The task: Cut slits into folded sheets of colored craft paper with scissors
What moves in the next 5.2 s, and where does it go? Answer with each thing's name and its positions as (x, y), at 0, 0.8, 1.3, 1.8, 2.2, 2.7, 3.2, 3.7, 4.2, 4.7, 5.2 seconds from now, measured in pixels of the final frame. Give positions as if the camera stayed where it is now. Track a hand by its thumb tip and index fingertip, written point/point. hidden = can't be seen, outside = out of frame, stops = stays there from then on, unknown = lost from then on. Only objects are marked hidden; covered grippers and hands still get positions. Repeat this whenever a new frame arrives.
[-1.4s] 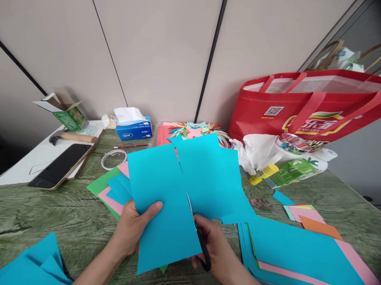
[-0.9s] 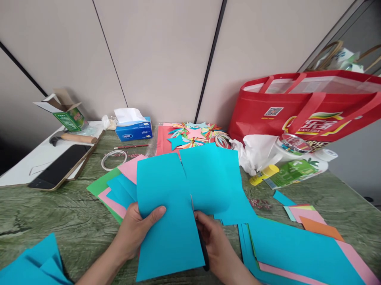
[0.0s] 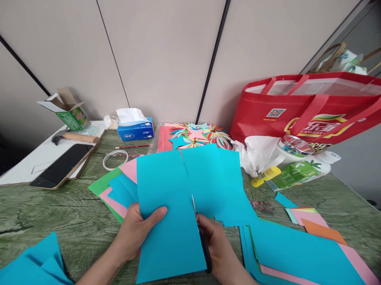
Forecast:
black-handled scissors: (201, 235) (200, 232) (203, 230) (203, 229) (203, 226) (204, 221) (204, 220) (205, 222) (206, 223) (209, 222) (213, 221)
blue paper sheet: (168, 214) (169, 215) (173, 217) (173, 217) (175, 218) (177, 219) (176, 219) (177, 219) (177, 219) (176, 219) (163, 203)
blue paper half-sheet: (207, 180) (210, 183) (213, 183) (213, 184) (215, 185) (219, 187) (220, 188) (220, 188) (221, 188) (223, 185) (223, 185)
left hand: (166, 207)/(169, 199) (168, 207)/(170, 202) (172, 211)/(175, 207) (172, 211)/(175, 205) (174, 214)/(176, 206) (175, 216)/(177, 207) (176, 216)/(178, 210) (177, 216)/(178, 208) (177, 216)/(179, 207) (175, 214)/(176, 207) (165, 203)/(164, 197)
right hand: (189, 229)/(187, 229) (185, 239)/(181, 222) (183, 241)/(183, 218) (186, 236)/(193, 228) (189, 228)/(189, 223) (188, 234)/(189, 217) (189, 231)/(193, 223) (192, 226)/(193, 222) (194, 222)/(195, 223) (194, 222)/(191, 218) (196, 219)/(198, 213)

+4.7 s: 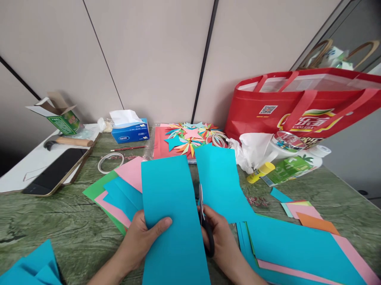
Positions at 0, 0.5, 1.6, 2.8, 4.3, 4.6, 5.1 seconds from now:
black-handled scissors: (204, 222) (209, 221) (182, 174) (202, 241) (239, 192) (238, 190) (255, 187)
blue paper sheet: (172, 220) (159, 205) (143, 215) (114, 201) stops
pink paper sheet: (132, 170) (132, 170) (146, 185) (141, 200) (182, 213) (182, 224) (195, 233)
left hand: (171, 215)/(172, 208) (161, 205)/(160, 198) (168, 214)/(163, 186) (138, 201)/(151, 192) (157, 201)/(162, 198) (158, 205)/(163, 203) (166, 217)/(172, 220)
right hand: (189, 222)/(187, 218) (191, 219)/(194, 212) (176, 176)/(178, 174) (187, 236)/(190, 230) (219, 194)/(226, 185) (220, 192)/(223, 181) (235, 182)/(243, 175)

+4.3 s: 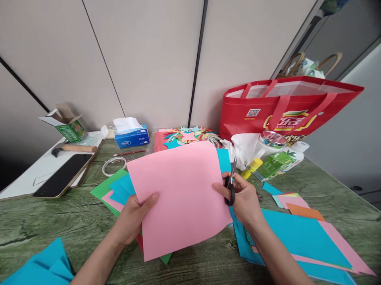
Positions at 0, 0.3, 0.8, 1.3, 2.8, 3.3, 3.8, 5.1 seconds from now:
black-handled scissors: (230, 184) (230, 182) (243, 178) (237, 181) (191, 225) stops
pink paper sheet: (180, 199) (181, 207) (191, 212) (185, 187) (157, 162) (157, 162) (156, 161) (159, 164)
left hand: (159, 195)/(163, 193) (160, 198)/(164, 198) (168, 208)/(173, 211) (164, 203)/(168, 201) (155, 193)/(154, 196) (157, 195)/(156, 199) stops
right hand: (213, 186)/(219, 179) (214, 185)/(217, 176) (227, 175)/(234, 169) (221, 181)/(225, 172) (183, 240)/(178, 220) (184, 238)/(179, 218) (184, 242)/(178, 220) (183, 238)/(180, 223)

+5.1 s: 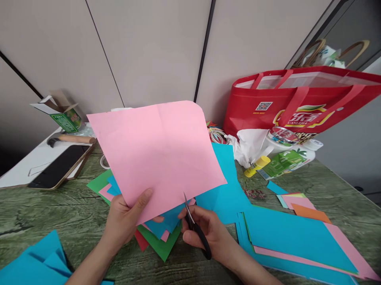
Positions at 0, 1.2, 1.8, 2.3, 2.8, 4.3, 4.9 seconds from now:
pink paper sheet: (158, 158) (159, 158) (158, 158) (164, 162) (164, 162) (167, 166) (174, 171)
left hand: (155, 194)/(156, 198) (157, 194)/(157, 199) (157, 193)/(157, 195) (161, 197)/(163, 200) (160, 197)/(163, 201) (162, 199)/(164, 208) (167, 202)/(170, 215)
right hand: (183, 238)/(180, 221) (182, 235)/(182, 223) (181, 233)/(182, 224) (183, 235)/(183, 220) (181, 236)/(183, 223) (181, 229)/(185, 222) (183, 230)/(187, 217)

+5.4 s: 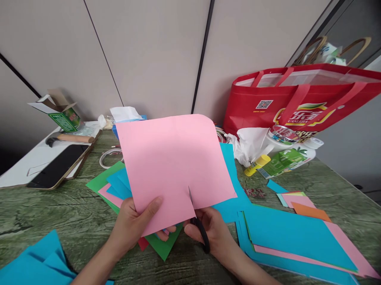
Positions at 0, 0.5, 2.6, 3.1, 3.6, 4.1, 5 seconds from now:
pink paper sheet: (174, 172) (175, 172) hidden (175, 180) (176, 180) (176, 180) (162, 181)
right hand: (182, 227)/(186, 219) (183, 225)/(185, 219) (180, 232)/(186, 203) (181, 228)/(186, 204) (181, 229)/(186, 214) (184, 230)/(192, 226) (190, 249)/(178, 197)

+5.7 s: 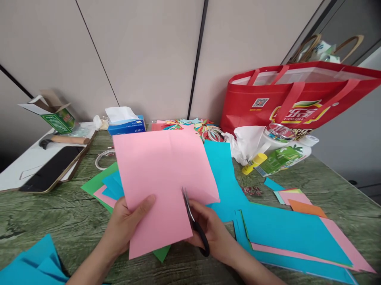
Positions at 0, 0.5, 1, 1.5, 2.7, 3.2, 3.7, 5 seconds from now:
black-handled scissors: (193, 222) (194, 223) (196, 221) (197, 221) (198, 220) (198, 218) (194, 213) (197, 218)
pink paper sheet: (166, 186) (168, 189) (171, 192) (172, 192) (172, 192) (173, 190) (170, 198) (172, 203)
left hand: (157, 198)/(157, 199) (160, 201)/(161, 201) (163, 203)/(164, 204) (163, 204)/(165, 206) (164, 205)/(166, 205) (163, 206)/(164, 203) (158, 201)/(159, 204) (160, 205)/(161, 209)
right hand: (179, 241)/(175, 204) (181, 246)/(177, 201) (179, 240)/(177, 205) (180, 237)/(179, 214) (179, 233)/(180, 217) (180, 231)/(180, 216) (177, 231)/(177, 210) (178, 235)/(183, 215)

